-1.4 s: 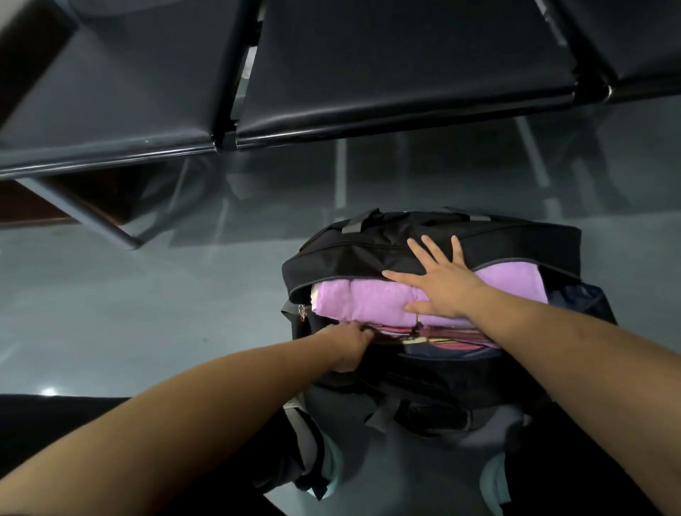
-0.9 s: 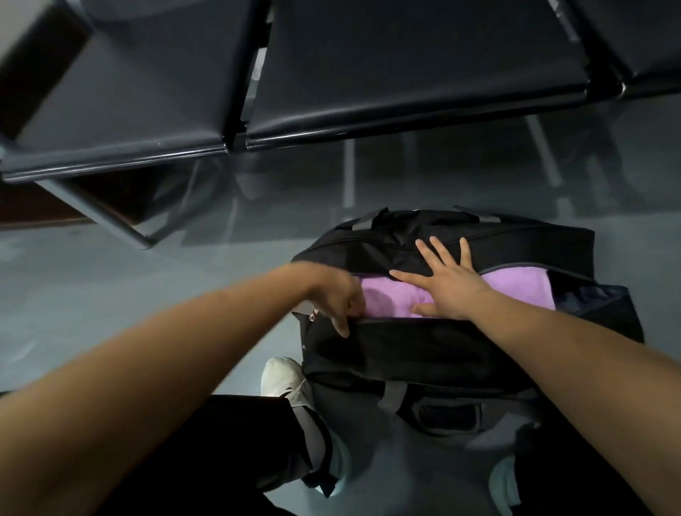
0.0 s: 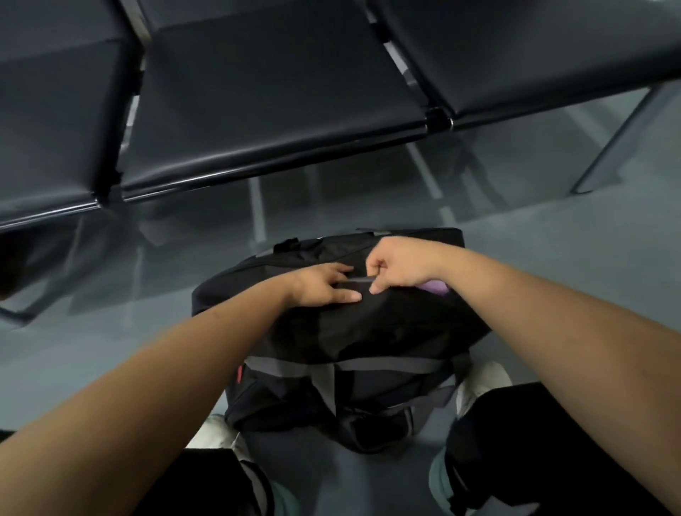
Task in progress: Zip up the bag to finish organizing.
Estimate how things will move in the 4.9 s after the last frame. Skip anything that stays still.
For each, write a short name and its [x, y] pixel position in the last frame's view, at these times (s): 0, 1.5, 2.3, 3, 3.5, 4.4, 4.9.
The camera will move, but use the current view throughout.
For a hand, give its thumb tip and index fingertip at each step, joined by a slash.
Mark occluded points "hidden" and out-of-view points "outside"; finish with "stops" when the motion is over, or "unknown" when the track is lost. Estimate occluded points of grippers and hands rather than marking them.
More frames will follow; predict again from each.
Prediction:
black duffel bag: [340, 330] [354, 318] [352, 316] [363, 311] [370, 315] stops
left hand: [357, 295]/[350, 290] [411, 268]/[400, 268] [432, 261]/[427, 263] [433, 264]/[431, 266] [497, 254]/[484, 237] [466, 241]/[469, 239] [417, 243]/[412, 244]
right hand: [370, 290]/[375, 285] [430, 260]/[428, 255] [476, 271]/[466, 266] [494, 270]/[493, 271] [502, 241]/[500, 247] [465, 264]/[465, 258] [484, 256]/[481, 257]

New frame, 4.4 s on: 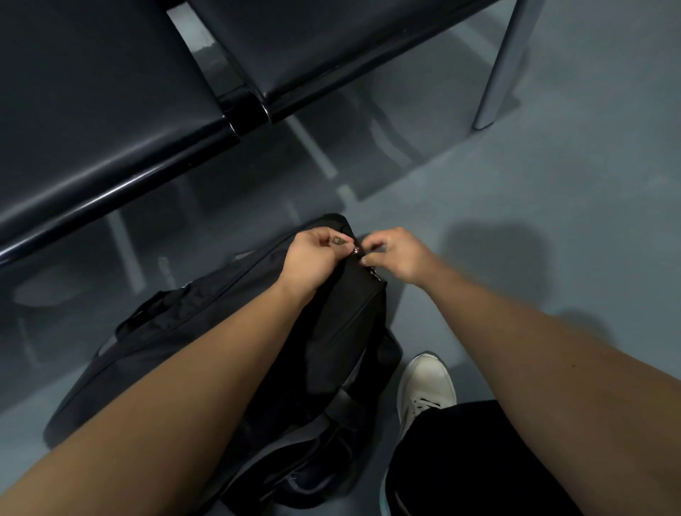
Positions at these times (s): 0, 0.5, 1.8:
black duffel bag: [261, 372] [259, 374] [194, 442]
left hand: [350, 248]/[352, 245] [287, 274]/[278, 280] [7, 444]/[2, 470]
right hand: [363, 266]/[361, 260] [383, 250]/[380, 252] [66, 438]/[80, 403]

